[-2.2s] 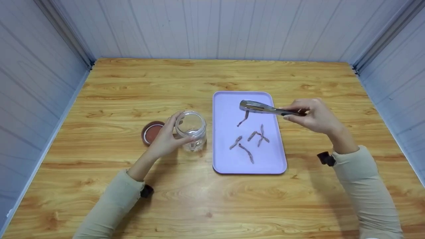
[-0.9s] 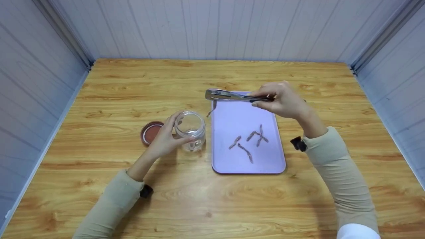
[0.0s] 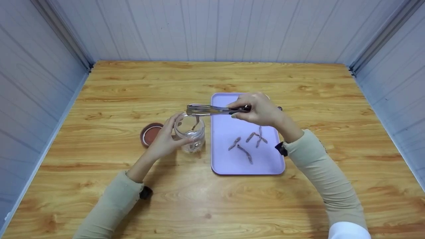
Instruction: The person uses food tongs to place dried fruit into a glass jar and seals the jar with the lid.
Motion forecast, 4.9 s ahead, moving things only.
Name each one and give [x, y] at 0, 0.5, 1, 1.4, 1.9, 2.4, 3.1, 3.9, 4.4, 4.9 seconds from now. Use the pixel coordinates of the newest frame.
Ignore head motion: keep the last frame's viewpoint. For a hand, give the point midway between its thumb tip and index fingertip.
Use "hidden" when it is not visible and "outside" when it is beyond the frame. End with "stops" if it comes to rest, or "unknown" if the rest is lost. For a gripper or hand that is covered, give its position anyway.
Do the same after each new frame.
metal food tongs: [221, 110] [223, 110] [223, 110] [243, 105] [271, 115] [283, 127] [282, 130] [278, 130] [280, 123] [275, 118]
brown dried fruit strip: [262, 136] [262, 136] [262, 136] [262, 136] [262, 136] [262, 136] [262, 136] [263, 134] [264, 126] [258, 122]
right hand: [227, 112] [228, 112] [228, 112] [247, 108] [275, 117] [289, 130] [289, 134] [285, 133] [286, 127] [283, 123]

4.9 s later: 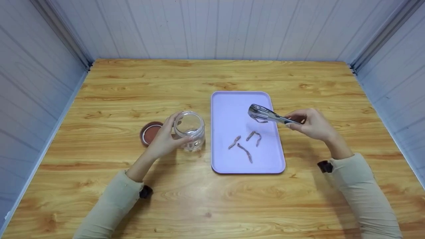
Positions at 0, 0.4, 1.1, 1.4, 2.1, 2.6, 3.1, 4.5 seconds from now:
metal food tongs: [276, 117] [272, 112] [253, 105] [241, 106] [215, 114] [212, 117] [227, 116] [267, 134]
brown dried fruit strip: [258, 120] [255, 116] [235, 110] [221, 111] [196, 119] hidden hidden hidden
right hand: [283, 121] [280, 116] [262, 109] [249, 110] [225, 117] [220, 120] [234, 119] [272, 135]

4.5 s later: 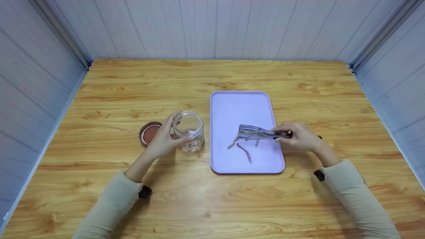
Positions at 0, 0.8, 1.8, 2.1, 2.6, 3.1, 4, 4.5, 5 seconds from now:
metal food tongs: [266, 133] [265, 135] [266, 139] [266, 140] [269, 137] [275, 128] [274, 114] [270, 107] [262, 104]
brown dried fruit strip: [234, 142] [234, 142] [235, 142] [234, 142] [236, 139] [240, 128] [236, 115] [229, 110] [220, 109]
right hand: [271, 135] [271, 136] [273, 139] [273, 140] [276, 138] [281, 131] [282, 116] [278, 110] [269, 106]

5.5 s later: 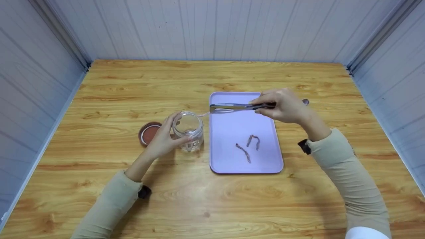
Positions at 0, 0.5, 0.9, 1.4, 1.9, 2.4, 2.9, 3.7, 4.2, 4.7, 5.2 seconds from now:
metal food tongs: [244, 107] [231, 110] [227, 112] [242, 106] [257, 111] [267, 121] [267, 132] [263, 142] stops
brown dried fruit strip: [206, 114] [195, 119] hidden hidden hidden hidden hidden hidden hidden hidden hidden
right hand: [251, 107] [238, 110] [233, 112] [247, 108] [262, 113] [272, 124] [273, 134] [269, 142] stops

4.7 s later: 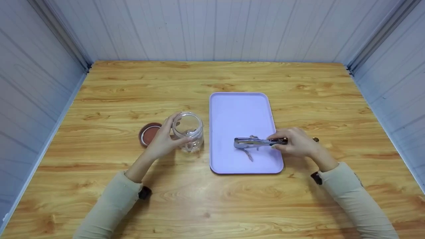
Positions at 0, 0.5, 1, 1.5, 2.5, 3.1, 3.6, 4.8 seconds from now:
metal food tongs: [262, 142] [262, 141] [263, 138] [267, 130] [256, 113] [233, 114] [217, 111] [227, 112]
long brown dried fruit strip: [246, 152] [248, 148] [248, 145] [250, 136] [234, 115] [212, 117] [197, 113] hidden
right hand: [268, 143] [269, 142] [269, 140] [274, 133] [262, 116] [240, 118] [224, 116] [233, 116]

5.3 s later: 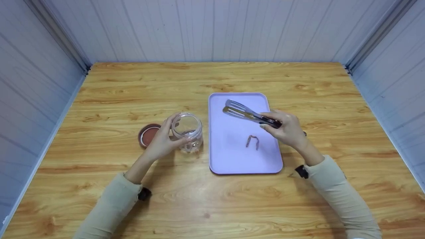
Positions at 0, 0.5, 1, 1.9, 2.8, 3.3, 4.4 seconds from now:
metal food tongs: [253, 116] [269, 127] [282, 141] [282, 141] [280, 142] [279, 143] [277, 133]
U-shaped dried fruit strip: [253, 138] [253, 138] [253, 138] [253, 138] [252, 142] [251, 143] [247, 132]
right hand: [258, 120] [274, 130] [289, 144] [287, 145] [286, 144] [286, 146] [283, 136]

